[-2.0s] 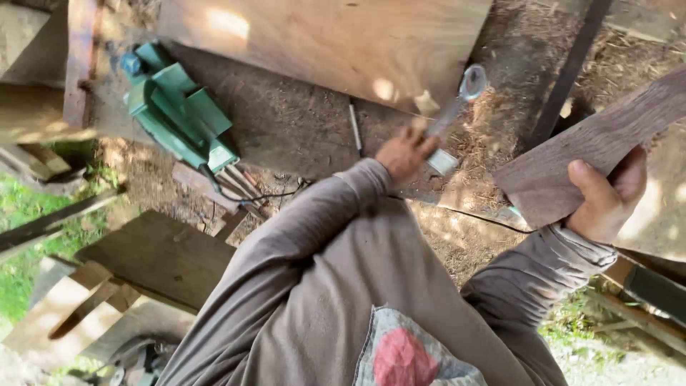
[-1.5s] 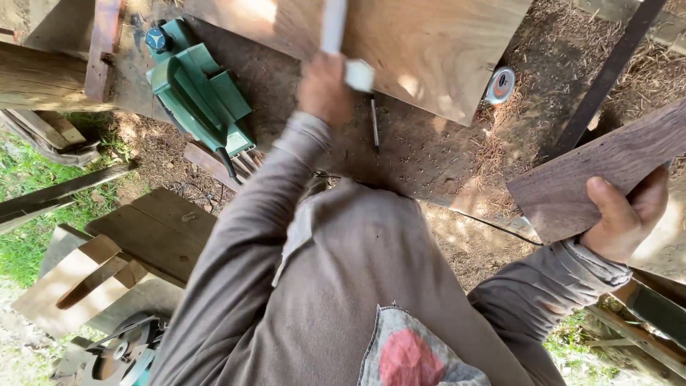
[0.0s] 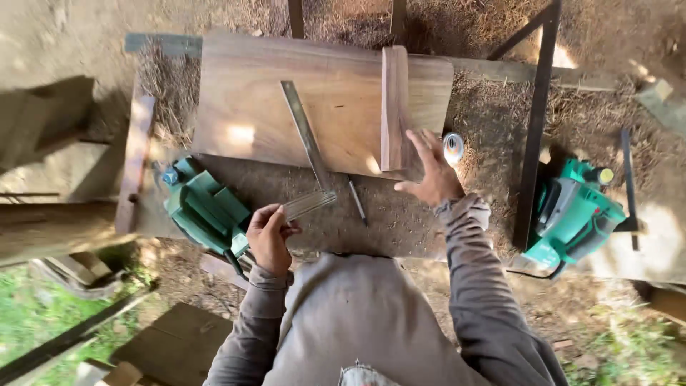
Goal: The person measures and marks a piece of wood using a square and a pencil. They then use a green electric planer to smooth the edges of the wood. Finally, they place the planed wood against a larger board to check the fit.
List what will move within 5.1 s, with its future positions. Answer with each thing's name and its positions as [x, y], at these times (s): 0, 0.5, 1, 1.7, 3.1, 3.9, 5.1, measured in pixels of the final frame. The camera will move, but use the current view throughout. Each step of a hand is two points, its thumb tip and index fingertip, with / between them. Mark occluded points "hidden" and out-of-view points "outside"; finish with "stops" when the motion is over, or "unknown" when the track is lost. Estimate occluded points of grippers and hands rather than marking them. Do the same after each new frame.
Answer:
metal try square: [311, 150] [316, 161] [311, 140] [345, 166] [369, 160] [377, 155] [448, 248]
dark shaped wooden piece: [388, 107] [390, 116] [389, 109] [382, 120] [386, 125] [392, 129] [389, 120]
dark shaped wooden piece: [401, 107] [402, 116] [401, 109] [393, 119] [398, 126] [405, 129] [401, 121]
left hand: [279, 209]/[279, 207] [294, 223]/[295, 217] [306, 203]/[305, 196] [307, 176]/[316, 164] [321, 166]/[330, 158] [326, 168]/[330, 160] [380, 255]/[381, 245]
right hand: [395, 191]/[412, 131] [386, 184]/[398, 139] [390, 184]/[420, 134] [383, 182]/[406, 146] [381, 187]/[397, 169] [384, 186]/[412, 168] [382, 224]/[380, 214]

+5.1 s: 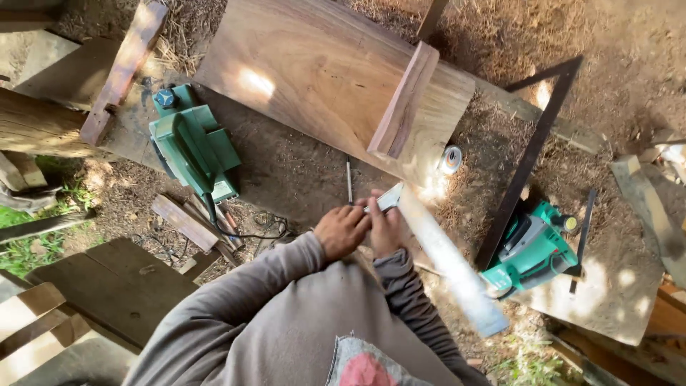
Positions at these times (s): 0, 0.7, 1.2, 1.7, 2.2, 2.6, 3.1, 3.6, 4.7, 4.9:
metal try square: [431, 238] [426, 155] [417, 145] [417, 143] [417, 142] [418, 141] [417, 136] [421, 134] [417, 139] [417, 138]
dark shaped wooden piece: [398, 99] [398, 99] [398, 99] [398, 99] [398, 99] [398, 99] [405, 90] [405, 87] [401, 95] [399, 94]
left hand: [363, 232]/[366, 222] [353, 240]/[350, 225] [359, 241]/[355, 230] [360, 240]/[356, 227] [360, 239]/[354, 228] [385, 194]/[387, 166] [388, 171]/[412, 144] [390, 154]/[411, 137] [387, 157]/[405, 142] [387, 159]/[404, 141]
right hand: [372, 202]/[371, 191] [424, 166]/[422, 159] [422, 169]/[420, 159] [423, 169]/[418, 156] [423, 170]/[418, 154] [423, 172]/[418, 156] [425, 168]/[422, 151] [425, 166]/[420, 146] stops

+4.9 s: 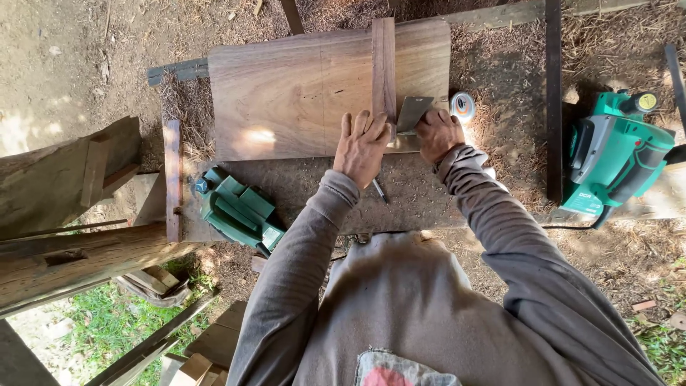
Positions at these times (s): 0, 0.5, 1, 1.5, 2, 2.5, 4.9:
metal try square: [411, 116] [414, 116] [412, 116] [407, 117] [399, 115] [453, 135] [536, 220]
dark shaped wooden piece: [378, 81] [379, 81] [380, 80] [380, 84] [387, 73] [380, 76] [342, 125]
dark shaped wooden piece: [390, 81] [391, 81] [392, 80] [393, 84] [398, 73] [394, 76] [346, 106]
left hand: [376, 147]/[386, 125] [376, 147]/[387, 124] [374, 147]/[388, 124] [374, 145]/[385, 125] [378, 138]/[387, 121] [344, 222]/[330, 198] [351, 167]/[343, 131]
right hand: [425, 140]/[412, 125] [429, 144]/[417, 124] [426, 144]/[415, 124] [426, 142]/[415, 129] [420, 136]/[414, 127] [456, 151]/[456, 137] unknown

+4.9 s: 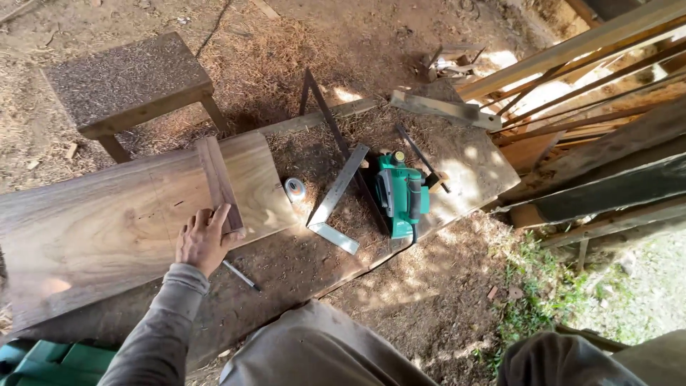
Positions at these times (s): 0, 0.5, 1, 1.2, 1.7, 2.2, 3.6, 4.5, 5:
metal try square: [333, 197] [333, 197] [333, 197] [333, 197] [333, 197] [338, 179] [277, 196] [500, 191] [523, 206]
dark shaped wooden piece: [213, 188] [188, 197] [199, 202] stops
dark shaped wooden piece: [225, 184] [212, 191] [248, 155] [251, 167] [320, 204] [354, 172] [366, 168] [349, 169] [349, 161]
left hand: [242, 234]/[225, 204] [183, 242]/[168, 233] [265, 200]/[222, 163] [268, 218]/[234, 171] [317, 242]/[302, 213] [327, 224]/[317, 204] [246, 229]/[239, 219] [350, 173]/[357, 138] [354, 173]/[358, 138]

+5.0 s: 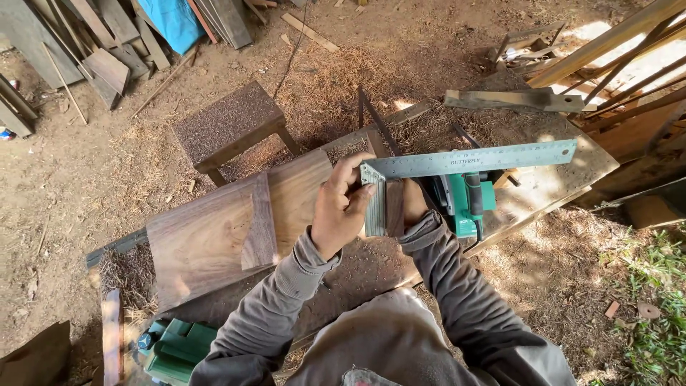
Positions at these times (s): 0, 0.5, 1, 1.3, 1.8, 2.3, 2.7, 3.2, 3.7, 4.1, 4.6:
metal try square: [434, 164] [428, 170] [395, 148] [387, 141] [377, 135] [361, 128] [345, 122] [245, 210] [209, 254] [229, 240] [246, 230]
dark shaped wooden piece: [260, 223] [260, 223] [260, 223] [260, 223] [260, 223] [260, 223] [260, 223] [260, 223] [260, 223] [260, 223] [291, 198]
dark shaped wooden piece: [393, 193] [392, 195] [378, 196] [373, 198] [368, 200] [363, 204] [368, 213] [375, 208] [369, 197] [375, 199] [375, 199]
left hand: [373, 187]/[371, 156] [371, 187]/[370, 155] [347, 172]/[345, 145] [340, 169]/[335, 144] [333, 165]/[327, 142] [321, 159]/[313, 138] [309, 162]/[301, 140] [234, 254]/[231, 247] [232, 311]/[234, 298] [277, 271]/[264, 262] [312, 241]/[276, 221]
right hand: [401, 167]/[378, 171] [391, 171]/[369, 172] [385, 175]/[372, 166] [380, 174]/[366, 164] [370, 164]/[353, 176] [366, 173]/[347, 169] [376, 190]/[354, 183] [369, 211]/[372, 200] [364, 207]/[375, 201] [398, 236]/[405, 230] [428, 307]/[433, 300]

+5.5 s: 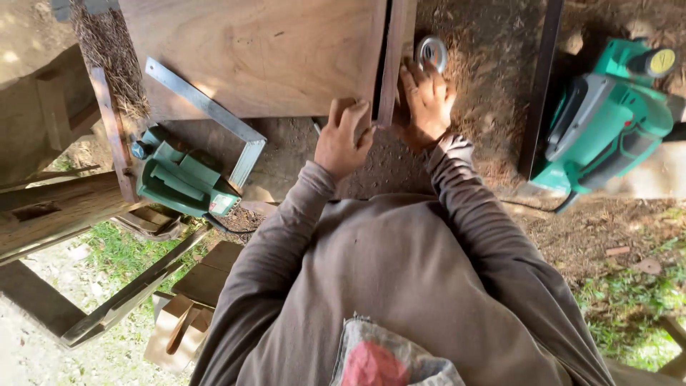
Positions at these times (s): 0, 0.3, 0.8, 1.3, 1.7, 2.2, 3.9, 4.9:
dark shaped wooden piece: [372, 54] [391, 25] [375, 18] [372, 28] [379, 23] [394, 31] stops
dark shaped wooden piece: [397, 56] [400, 46] [388, 43] [383, 51] [382, 47] [413, 22] stops
left hand: [369, 128]/[362, 98] [372, 131]/[365, 85] [371, 130]/[361, 79] [373, 130]/[358, 86] [362, 130]/[356, 87] [374, 139]/[339, 97] [371, 149]/[364, 136] [360, 165]/[354, 150]
right hand: [383, 127]/[407, 66] [380, 124]/[406, 69] [381, 128]/[400, 68] [381, 128]/[394, 71] [393, 132]/[390, 76] [495, 101]/[517, 59] unknown

